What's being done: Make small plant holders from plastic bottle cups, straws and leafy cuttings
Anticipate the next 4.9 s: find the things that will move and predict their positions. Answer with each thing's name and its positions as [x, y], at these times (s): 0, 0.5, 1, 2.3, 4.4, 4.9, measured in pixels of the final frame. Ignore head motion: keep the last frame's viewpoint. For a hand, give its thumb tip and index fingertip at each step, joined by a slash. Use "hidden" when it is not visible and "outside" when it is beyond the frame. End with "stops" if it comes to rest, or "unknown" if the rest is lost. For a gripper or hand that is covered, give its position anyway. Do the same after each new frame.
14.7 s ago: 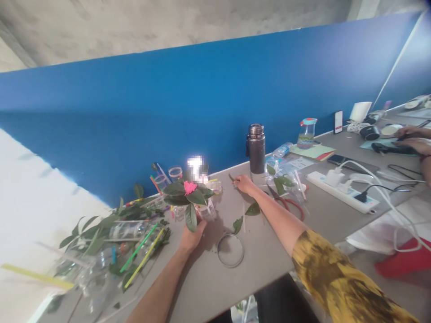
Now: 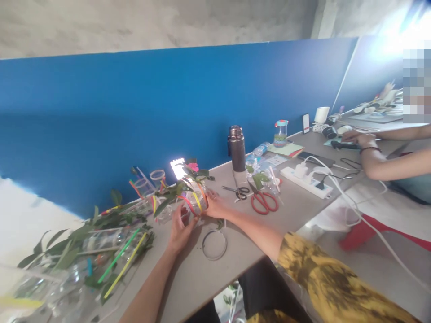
plastic cup holder with straws, leaves and pink flower: [194, 199] [206, 186] [210, 183] stops
clear plastic bottle cup: hidden [187, 189] [187, 189] [191, 188] [165, 230] [162, 226]
right hand: [198, 215]/[202, 198] [207, 200]/[214, 187] [212, 198]/[218, 184] [213, 207]/[215, 208] [192, 235]/[191, 222] [189, 236]/[194, 238]

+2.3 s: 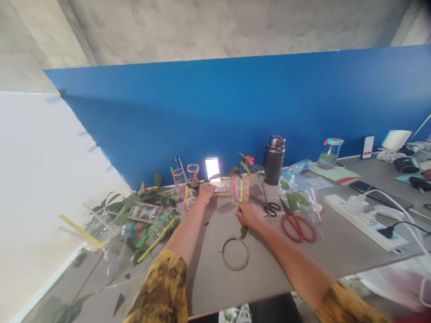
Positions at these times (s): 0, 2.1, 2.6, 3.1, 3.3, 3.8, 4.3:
clear plastic bottle cup: [221, 188] [197, 220] [194, 215] [207, 203] [208, 199] [206, 203] [209, 200]
yellow straw: hidden [202, 228] [201, 232] [218, 263] stops
translucent white straw: hidden hidden [208, 225] [216, 254] stops
left hand: [216, 181]/[213, 181] [200, 209]/[195, 217] [199, 206]/[197, 215] unknown
right hand: [238, 212]/[239, 214] [214, 233]/[214, 220] [211, 233]/[214, 236] [227, 222]/[216, 217] [228, 212]/[225, 212] [226, 216]/[224, 205] [220, 210]/[219, 206]

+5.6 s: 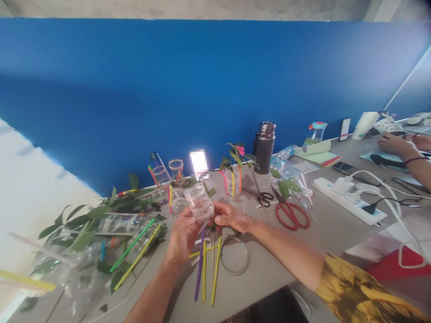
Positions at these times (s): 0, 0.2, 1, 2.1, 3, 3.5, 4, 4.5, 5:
plastic cup holder with straws, leaves and pink flower: [232, 182] [232, 182] [233, 179] [215, 190] stops
clear plastic bottle cup: [199, 203] [203, 200] [180, 194] [168, 194] [170, 193] [179, 195] [223, 226] [223, 221] [207, 201]
left hand: [200, 216]/[204, 202] [196, 212]/[202, 203] [172, 204]/[178, 191] [159, 204]/[168, 190] [162, 202]/[168, 188] [169, 202]/[177, 192] [205, 221]/[216, 211] [203, 228]/[214, 212] [193, 218]/[200, 201]
right hand: [214, 221]/[202, 212] [210, 222]/[202, 210] [229, 200]/[228, 206] [230, 210]/[234, 215] [275, 217]/[273, 217] [279, 215]/[277, 217] [276, 210]/[274, 209] [270, 217]/[270, 220] [269, 222]/[264, 225]

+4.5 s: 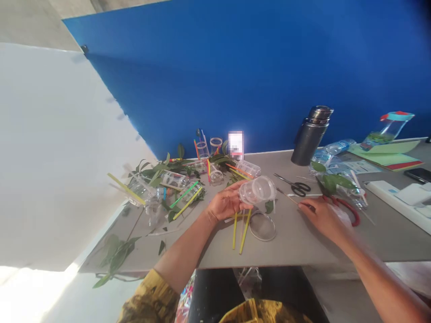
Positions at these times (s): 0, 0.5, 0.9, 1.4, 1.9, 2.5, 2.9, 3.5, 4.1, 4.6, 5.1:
clear plastic bottle cup: [257, 192] [244, 174] [236, 171] [236, 170] [233, 171] [228, 164] [233, 167] [235, 169] [234, 168] [240, 172] [243, 177]
thin roll of white tape: [262, 226] [262, 226] [262, 226] [262, 226] [262, 226] [262, 223] [271, 191] [255, 190] [255, 195] [253, 202] [262, 192]
left hand: [240, 192]/[249, 183] [231, 183]/[237, 173] [228, 179]/[233, 171] [227, 176]/[232, 172] [223, 175]/[229, 171] [219, 170]/[228, 167] [225, 174]/[230, 171] [224, 174]/[231, 171] [224, 174]/[232, 171] [236, 180]/[230, 172] [239, 182]/[232, 170]
right hand: [302, 204]/[300, 207] [300, 207]/[294, 210] [294, 208]/[292, 208] [276, 190]/[278, 191] [289, 191]/[291, 185] [260, 211]/[260, 209] [263, 180]/[256, 177] [251, 181]/[243, 173] [245, 185]/[248, 192] [245, 193]/[245, 200] [254, 180]/[256, 189]

